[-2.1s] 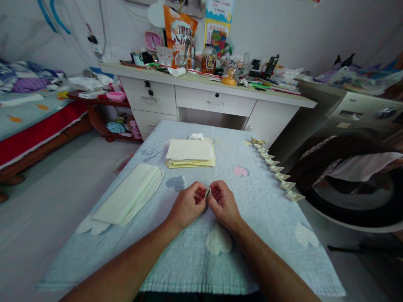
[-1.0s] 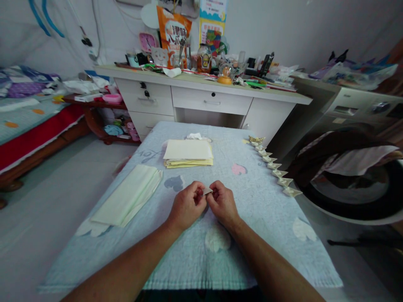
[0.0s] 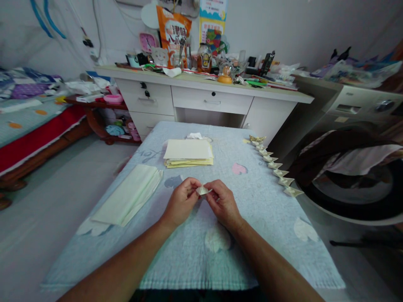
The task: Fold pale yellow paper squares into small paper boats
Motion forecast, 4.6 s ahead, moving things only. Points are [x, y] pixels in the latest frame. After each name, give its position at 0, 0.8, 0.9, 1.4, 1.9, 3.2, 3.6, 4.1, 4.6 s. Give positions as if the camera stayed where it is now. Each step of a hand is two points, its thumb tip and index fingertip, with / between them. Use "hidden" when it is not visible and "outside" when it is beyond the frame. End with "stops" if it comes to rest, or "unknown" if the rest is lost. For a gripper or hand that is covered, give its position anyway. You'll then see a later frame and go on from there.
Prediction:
right hand: [209, 196]/[202, 190] [210, 194]/[203, 193] [210, 195]/[205, 193] [207, 193]/[209, 196] [208, 193]/[209, 197] [203, 196]/[207, 203] stops

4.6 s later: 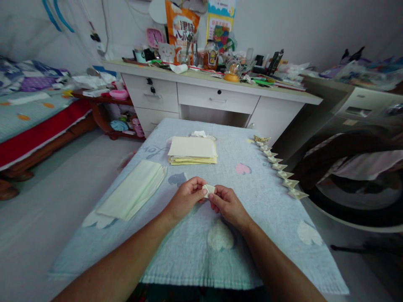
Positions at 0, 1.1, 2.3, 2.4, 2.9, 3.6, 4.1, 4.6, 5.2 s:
left hand: [209, 190]/[206, 187] [205, 196]/[206, 198] [205, 198]/[205, 200] [205, 199]/[206, 200] [204, 198]/[205, 200] [200, 196]/[202, 198] stops

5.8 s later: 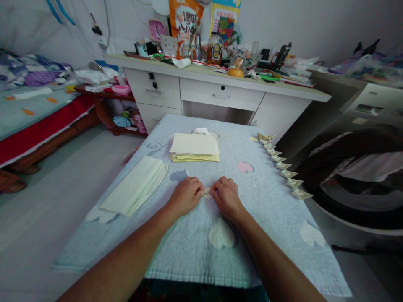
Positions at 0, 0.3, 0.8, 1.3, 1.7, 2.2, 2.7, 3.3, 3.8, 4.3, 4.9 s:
left hand: [203, 191]/[203, 196] [202, 191]/[202, 196] [201, 190]/[201, 194] [207, 190]/[203, 190] [207, 190]/[202, 190] [207, 191]/[205, 188] [207, 194]/[205, 189] [207, 191]/[208, 185] [208, 191]/[207, 188] [209, 191]/[207, 189] [213, 196]/[210, 191]

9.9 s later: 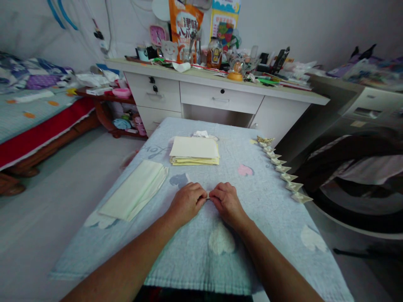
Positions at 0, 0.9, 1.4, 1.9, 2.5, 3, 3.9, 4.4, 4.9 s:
left hand: [206, 198]/[206, 201] [205, 196]/[205, 201] [205, 194]/[204, 198] [205, 194]/[203, 196] [207, 198]/[205, 196] [206, 197]/[204, 195] [210, 195]/[209, 193] stops
right hand: [211, 197]/[209, 199] [212, 195]/[212, 197] [212, 193]/[212, 196] [212, 193]/[213, 192] [212, 196]/[212, 195] [211, 197]/[210, 195] [212, 198]/[211, 194] [211, 199]/[209, 198] [208, 198]/[210, 200]

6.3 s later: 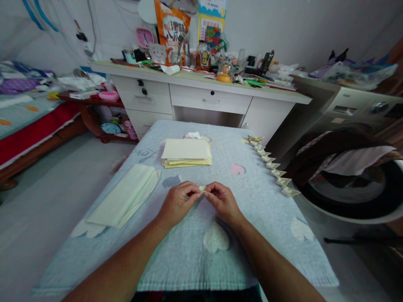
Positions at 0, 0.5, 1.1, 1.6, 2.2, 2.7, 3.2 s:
left hand: [200, 193]/[201, 196] [199, 193]/[199, 195] [203, 192]/[195, 187] [200, 192]/[194, 186] [204, 195]/[202, 191] [201, 191]/[198, 191] [203, 193]/[199, 194]

